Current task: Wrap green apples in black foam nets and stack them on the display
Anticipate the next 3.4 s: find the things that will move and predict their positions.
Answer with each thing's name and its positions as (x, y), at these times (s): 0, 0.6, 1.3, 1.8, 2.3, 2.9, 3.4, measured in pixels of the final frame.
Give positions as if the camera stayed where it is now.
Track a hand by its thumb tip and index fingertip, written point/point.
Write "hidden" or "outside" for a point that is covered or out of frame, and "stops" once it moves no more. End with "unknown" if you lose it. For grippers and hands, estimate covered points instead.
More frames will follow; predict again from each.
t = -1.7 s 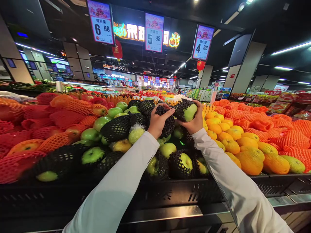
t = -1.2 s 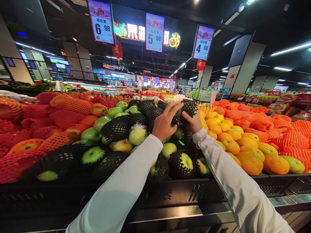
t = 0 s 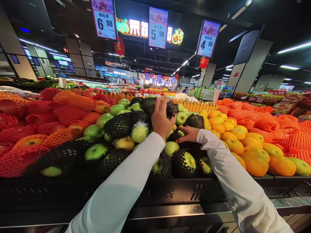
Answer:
black foam net: (171, 109) (171, 110) (172, 114) (178, 111) (184, 116) (180, 118) (196, 107)
left hand: (170, 112)/(173, 101) (171, 113)/(174, 102) (171, 113)/(170, 102) (174, 113)/(174, 105) (172, 117)/(172, 115) (170, 114)/(170, 115) (176, 113)/(174, 120)
right hand: (176, 143)/(176, 130) (180, 151)/(173, 136) (174, 126)/(175, 115) (184, 113)/(186, 112) (194, 109)/(194, 108) (190, 111)/(188, 113) (206, 105)/(196, 104)

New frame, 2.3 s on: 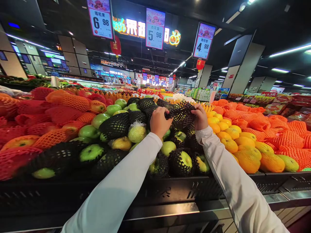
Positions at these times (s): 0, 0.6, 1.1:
black foam net: (181, 116) (177, 118) (192, 107)
right hand: (191, 109)/(190, 108) (187, 111)/(184, 113) (201, 105)/(192, 105)

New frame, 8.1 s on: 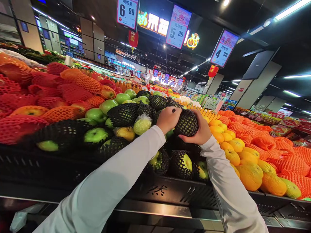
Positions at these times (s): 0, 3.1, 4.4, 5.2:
black foam net: (186, 123) (177, 140) stops
green apple: (186, 124) (177, 141) stops
black foam net: hidden hidden (180, 123) (195, 118)
plastic-wrapped green apple: (142, 125) (142, 125) (142, 125) (149, 126)
right hand: (179, 136)/(185, 111) (182, 122)/(183, 123) (189, 136)/(178, 134) (202, 114)/(202, 107)

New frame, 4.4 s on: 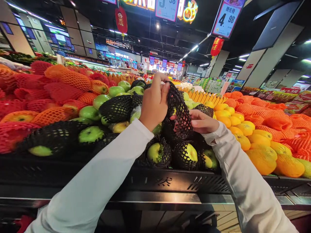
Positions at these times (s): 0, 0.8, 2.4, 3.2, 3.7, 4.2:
black foam net: (178, 111) (197, 104) hidden (190, 99) (185, 97) (188, 107)
plastic-wrapped green apple: (137, 115) (145, 119) (195, 127) (185, 106) (177, 93) (186, 102)
left hand: (166, 83)/(170, 83) (147, 129)/(142, 107) (198, 152)/(198, 120) (191, 117)/(179, 104) (187, 95)/(172, 88) (185, 92)/(182, 98)
right hand: (190, 125)/(177, 124) (206, 98)/(204, 90) unknown

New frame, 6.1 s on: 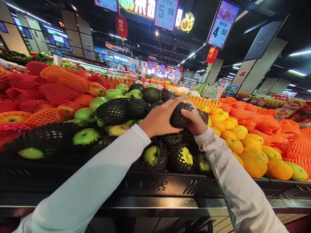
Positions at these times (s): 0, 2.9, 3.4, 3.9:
black foam net: (182, 115) (196, 122) stops
plastic-wrapped green apple: (182, 115) (196, 122) stops
black foam net: hidden hidden outside (142, 96)
right hand: (181, 108)/(176, 102) (144, 113)/(140, 116) (143, 113)/(140, 114) (134, 110)/(144, 100)

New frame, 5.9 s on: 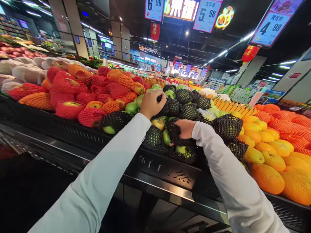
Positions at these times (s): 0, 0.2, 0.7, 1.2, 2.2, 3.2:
green apple: (169, 136) (168, 136) (183, 101) (182, 106) (165, 88) (181, 96)
black foam net: (174, 132) (171, 133) (192, 108) (191, 106) (191, 94) (188, 95)
left hand: (164, 96)/(164, 101) (164, 96)/(164, 101) (169, 102)/(173, 93) (177, 116)/(187, 95) (175, 105)/(155, 77) (181, 108)/(176, 88)
right hand: (176, 139)/(173, 135) (176, 142)/(171, 136) (178, 99)/(181, 96) (179, 101)/(182, 93) (194, 96)/(193, 98) (183, 101)/(194, 91)

